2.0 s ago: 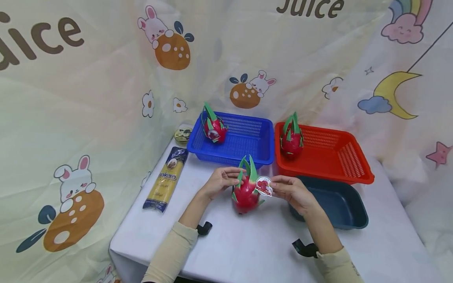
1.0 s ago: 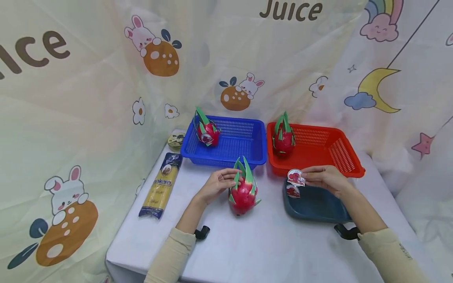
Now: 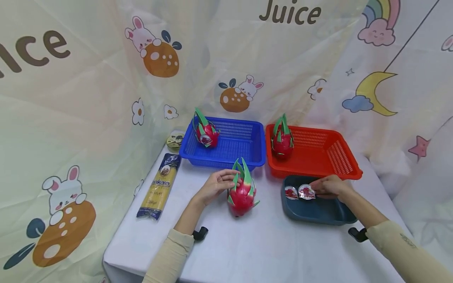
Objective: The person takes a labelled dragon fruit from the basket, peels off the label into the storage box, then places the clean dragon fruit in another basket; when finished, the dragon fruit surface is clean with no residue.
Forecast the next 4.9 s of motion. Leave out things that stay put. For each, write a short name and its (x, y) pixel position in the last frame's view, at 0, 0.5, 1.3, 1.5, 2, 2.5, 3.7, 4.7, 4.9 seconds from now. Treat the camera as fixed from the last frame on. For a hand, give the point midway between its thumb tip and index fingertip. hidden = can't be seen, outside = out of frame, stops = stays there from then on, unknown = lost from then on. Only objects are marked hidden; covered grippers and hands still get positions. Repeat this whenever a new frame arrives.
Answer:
red dragon fruit with green leaves: (241, 197) (242, 198) (241, 197) (239, 197) (238, 197) (235, 196) (289, 148) (309, 142) (306, 144)
left hand: (238, 179) (238, 180) (238, 179) (237, 178) (235, 177) (232, 176) (258, 172) (270, 169) (270, 169)
right hand: (316, 187) (319, 190) (298, 185) (280, 178) (254, 171) (247, 172) (309, 125) (321, 124) (318, 126)

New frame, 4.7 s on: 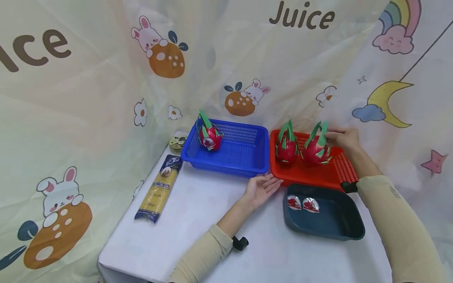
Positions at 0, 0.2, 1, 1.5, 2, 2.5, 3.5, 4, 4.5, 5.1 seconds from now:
red dragon fruit with green leaves: (316, 152) (313, 153) (316, 156) (326, 162) stops
red dragon fruit with green leaves: (210, 137) (210, 137) (210, 137) (210, 137) (210, 137) (210, 137) (207, 143) (209, 144) (222, 135) (248, 165)
round red and white label: (207, 142) (207, 142) (207, 142) (207, 142) (207, 142) (207, 142) hidden hidden (214, 139) (242, 171)
left hand: (273, 176) (274, 177) (266, 179) (240, 176) (218, 171) (211, 167) stops
right hand: (330, 132) (326, 133) (329, 135) (318, 125) (268, 118) (221, 116) (203, 130) (212, 127) (234, 115) (263, 140)

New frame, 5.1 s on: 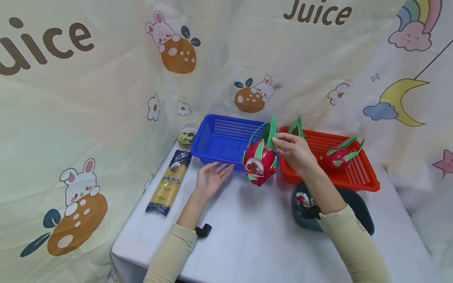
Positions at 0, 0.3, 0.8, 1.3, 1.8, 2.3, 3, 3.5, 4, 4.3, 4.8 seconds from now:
red dragon fruit with green leaves: (260, 161) (263, 175) (253, 193) (252, 196) stops
round red and white label: (254, 167) (257, 182) (246, 199) (255, 202) (252, 202) (252, 202) (254, 204) (255, 204) (268, 191) (281, 187) (299, 195)
left hand: (219, 162) (220, 163) (221, 163) (224, 164) (236, 168) (245, 175) stops
right hand: (275, 137) (278, 153) (265, 173) (264, 175) (266, 185) (260, 195) (259, 199) (261, 199) (276, 186) (290, 183) (308, 190)

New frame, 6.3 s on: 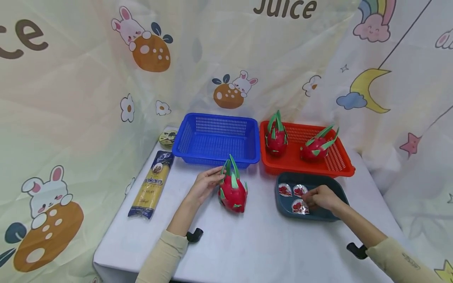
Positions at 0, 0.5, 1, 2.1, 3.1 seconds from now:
right hand: (307, 199) (303, 192) (257, 173) (245, 171) unknown

